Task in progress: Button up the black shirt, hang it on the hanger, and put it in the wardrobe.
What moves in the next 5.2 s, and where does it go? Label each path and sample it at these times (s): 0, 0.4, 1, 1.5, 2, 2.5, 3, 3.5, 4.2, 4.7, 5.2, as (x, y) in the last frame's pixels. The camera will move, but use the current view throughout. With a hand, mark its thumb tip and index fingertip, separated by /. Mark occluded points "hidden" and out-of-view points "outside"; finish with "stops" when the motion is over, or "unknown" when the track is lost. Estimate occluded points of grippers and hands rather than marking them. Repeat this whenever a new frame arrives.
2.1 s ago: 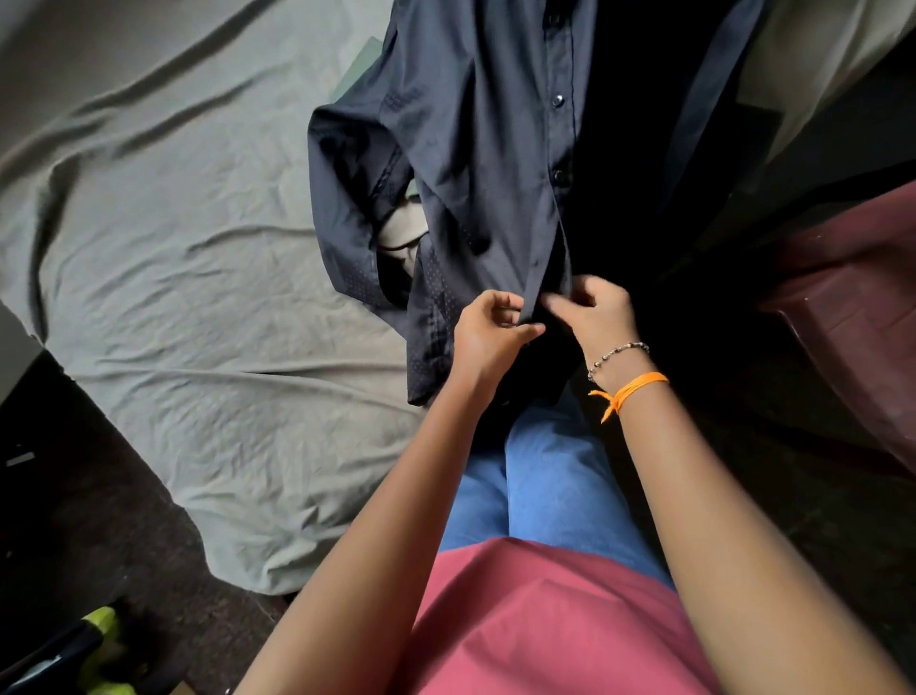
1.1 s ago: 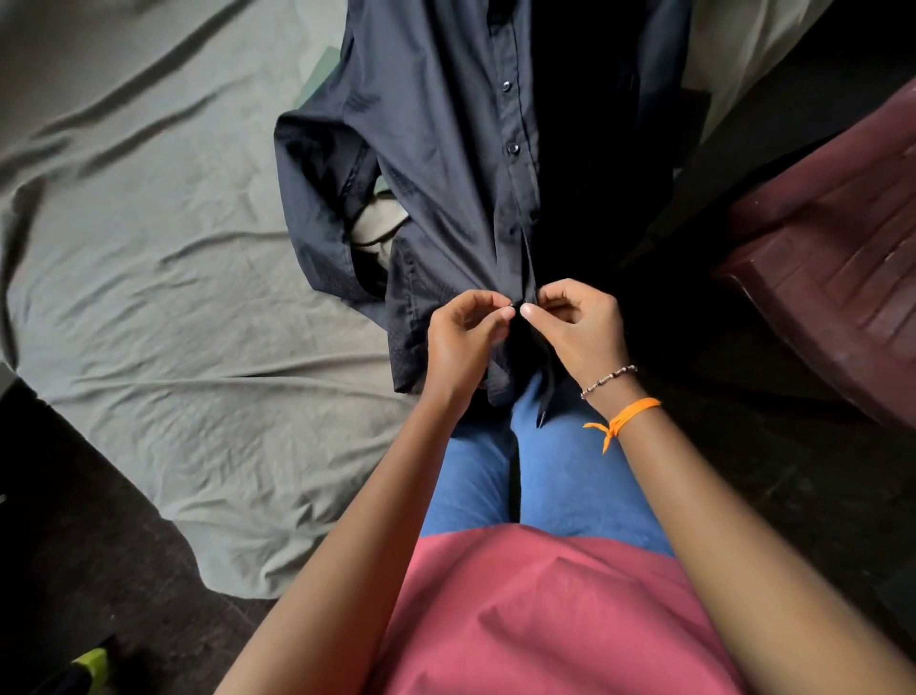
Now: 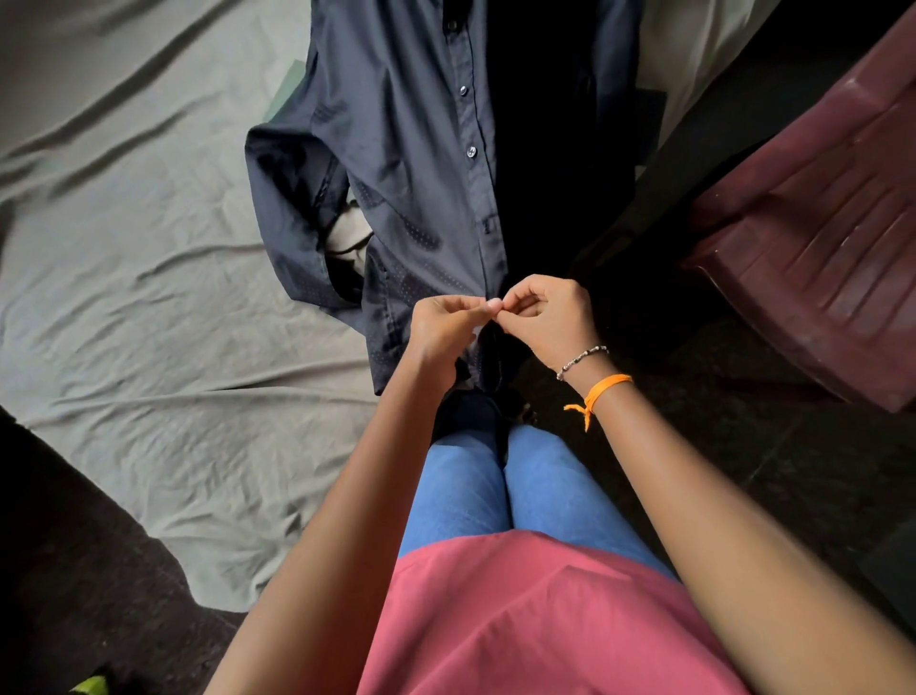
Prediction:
black button-up shirt: (465, 150) (461, 150) (456, 165) (462, 161) (464, 160) (465, 164) (461, 164) (455, 171) (474, 134) (471, 114) (467, 17)
left hand: (500, 303)/(497, 314) (496, 292)/(493, 303) (470, 320)/(468, 324) (464, 299)/(468, 305) (504, 309)/(511, 305) (523, 327)/(506, 328) (528, 334)/(531, 335) (517, 335)/(519, 340) (516, 331)/(516, 343) (471, 126)/(481, 126) outside
right hand: (496, 313)/(503, 309) (505, 320)/(516, 295) (535, 327)/(532, 328) (538, 303)/(525, 297) (528, 317)/(540, 302) (550, 321)/(573, 309) (536, 338)/(555, 326) (537, 338)/(546, 333) (521, 338)/(536, 314) (489, 168)/(484, 165) outside

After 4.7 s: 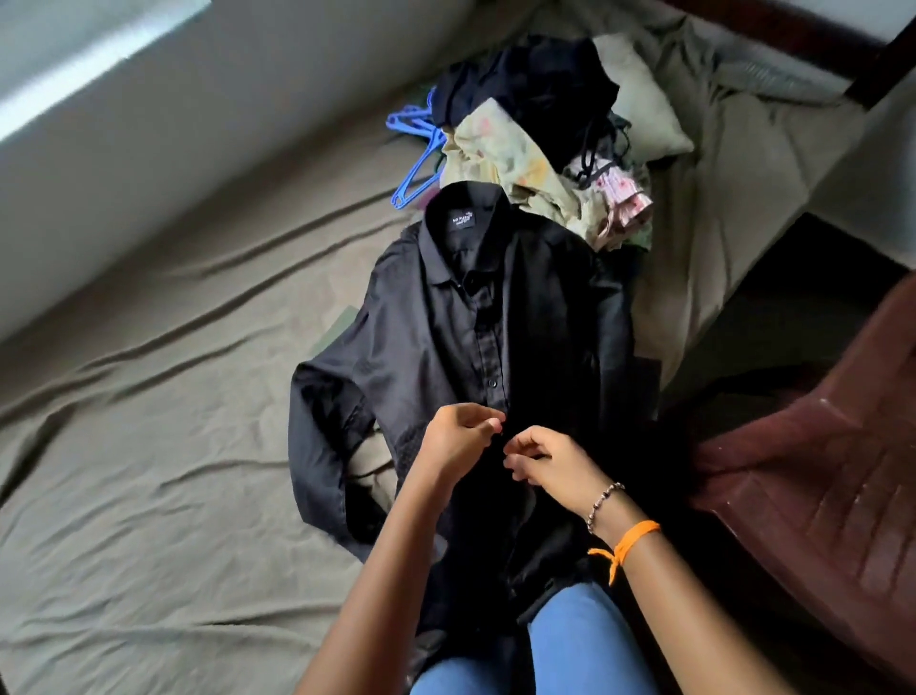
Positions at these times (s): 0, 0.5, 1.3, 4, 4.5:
black button-up shirt: (494, 408) (493, 326) (472, 283) (479, 325) (475, 336)
blue plastic hanger: (419, 158) (419, 158) (419, 158) (459, 40) (459, 49)
cream floral garment: (515, 169) (515, 169) (559, 163) (555, 90) (555, 90)
dark navy garment: (537, 89) (537, 89) (600, 42) (617, 61) (617, 61)
left hand: (494, 420)/(502, 417) (463, 232)/(414, 220) (470, 239)/(436, 209) (376, 198)/(380, 198) (395, 175)/(394, 180)
right hand: (508, 459)/(504, 454) (474, 149)/(460, 153) (553, 94)/(557, 74) (470, 65)/(472, 83) (480, 79)/(487, 91)

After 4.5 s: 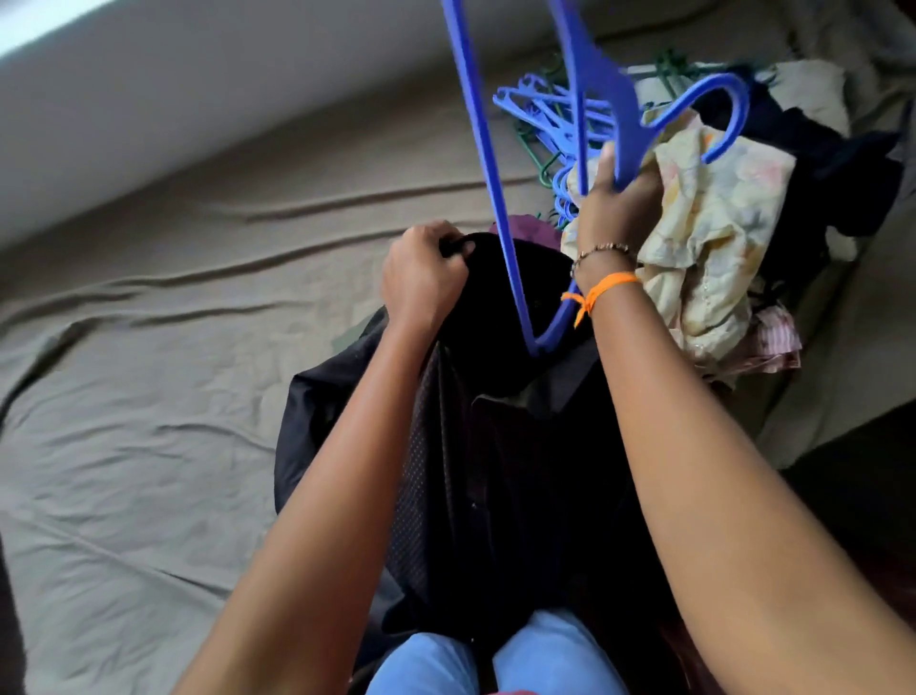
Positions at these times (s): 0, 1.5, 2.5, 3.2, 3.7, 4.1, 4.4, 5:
black button-up shirt: (487, 466) (498, 485) (492, 454) (512, 465) (511, 465) (511, 478) stops
blue plastic hanger: (601, 107) (607, 339) (570, 326) stops
left hand: (463, 242)/(461, 242) (493, 285)/(517, 271) (508, 504)/(507, 493) (526, 414)/(526, 410) (537, 417)/(535, 422) (534, 420)/(537, 416) (531, 415)/(538, 413) (543, 420)/(551, 422)
right hand: (612, 154)/(618, 163) (611, 300)/(614, 330) (599, 426)/(609, 427) (598, 430)/(614, 421) (559, 437)/(561, 444) (551, 421)/(562, 435) (545, 426)/(549, 439) (546, 427)/(553, 431)

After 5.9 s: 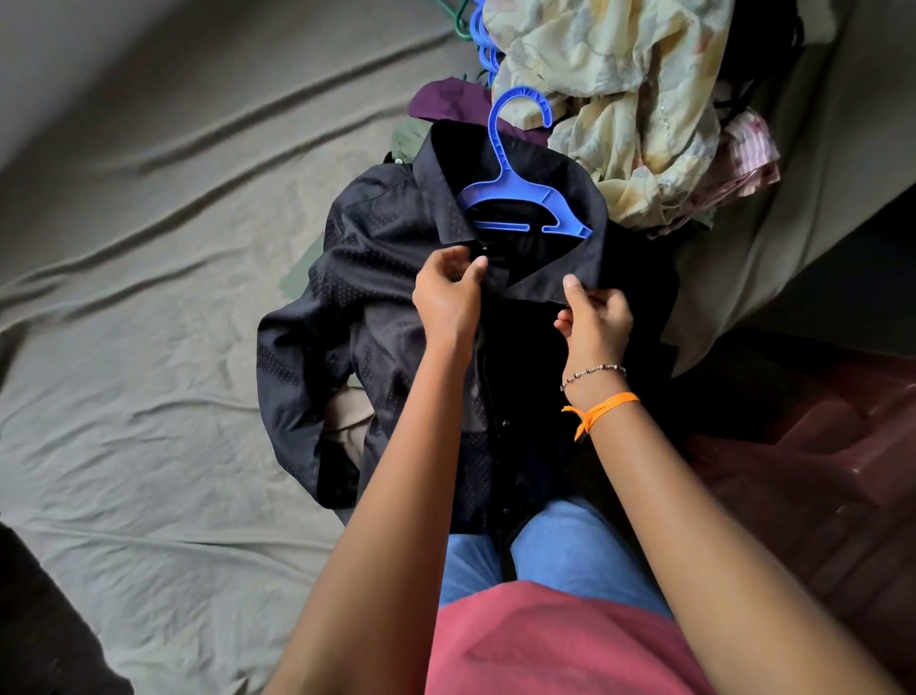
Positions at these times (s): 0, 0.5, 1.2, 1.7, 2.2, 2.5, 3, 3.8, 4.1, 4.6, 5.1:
black button-up shirt: (479, 365) (505, 355) (476, 358) (472, 360) (476, 365) (477, 361) (467, 369) outside outside outside outside
left hand: (479, 258)/(470, 255) (500, 217)/(498, 227) (499, 246)/(500, 250) (502, 267)/(502, 267) (502, 254)/(504, 269) (486, 269)/(494, 275) (445, 259)/(452, 265) unknown
right hand: (568, 280)/(578, 293) (528, 263)/(536, 257) (507, 245)/(512, 246) (508, 267)/(512, 265) (516, 262)/(516, 263) (555, 244)/(554, 248) (491, 180)/(502, 181) unknown

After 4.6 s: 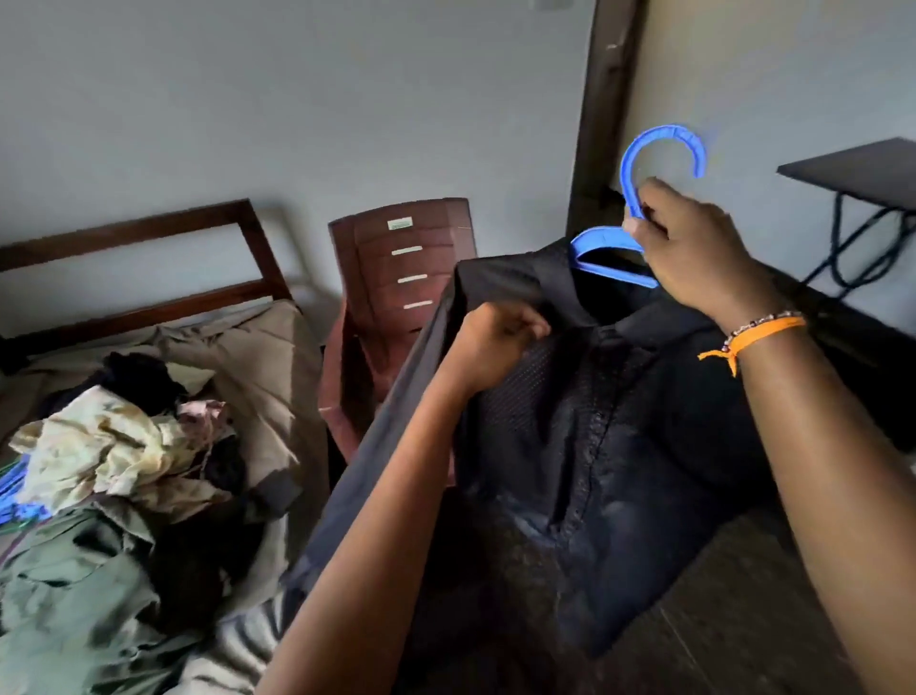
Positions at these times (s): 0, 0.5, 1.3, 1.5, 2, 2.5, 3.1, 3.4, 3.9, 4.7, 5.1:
black button-up shirt: (601, 430) outside outside hidden hidden outside hidden outside outside hidden hidden
blue plastic hanger: (625, 236) outside outside hidden hidden hidden hidden hidden hidden hidden hidden
left hand: (536, 333)/(541, 337) outside outside unknown
right hand: (627, 219)/(643, 228) outside unknown

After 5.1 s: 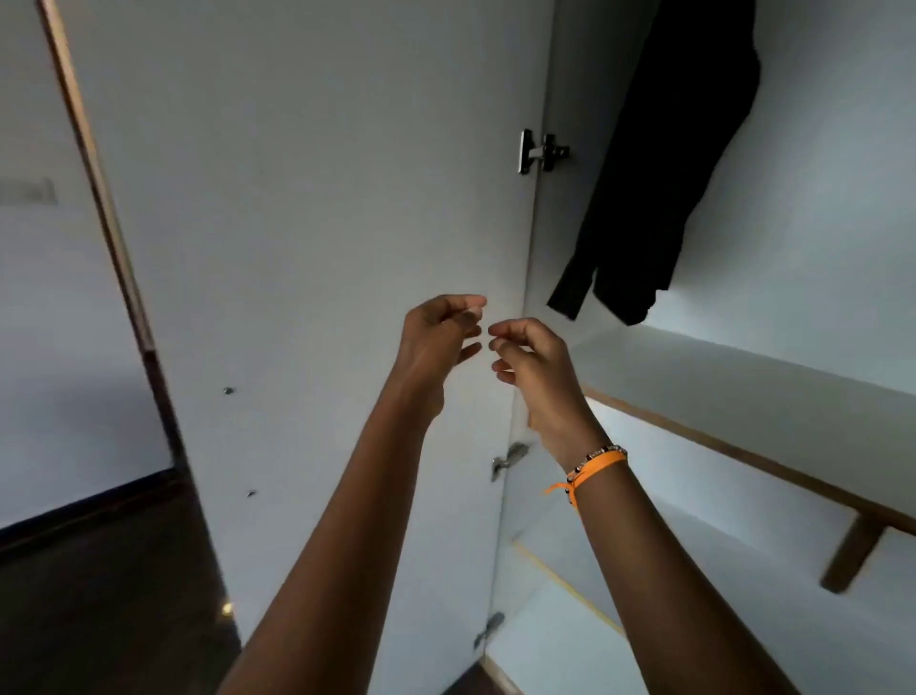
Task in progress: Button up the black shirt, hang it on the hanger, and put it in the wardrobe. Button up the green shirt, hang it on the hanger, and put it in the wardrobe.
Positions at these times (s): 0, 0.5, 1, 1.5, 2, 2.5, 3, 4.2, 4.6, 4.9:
left hand: (472, 313)/(488, 302) outside unknown
right hand: (500, 341)/(487, 332) outside unknown

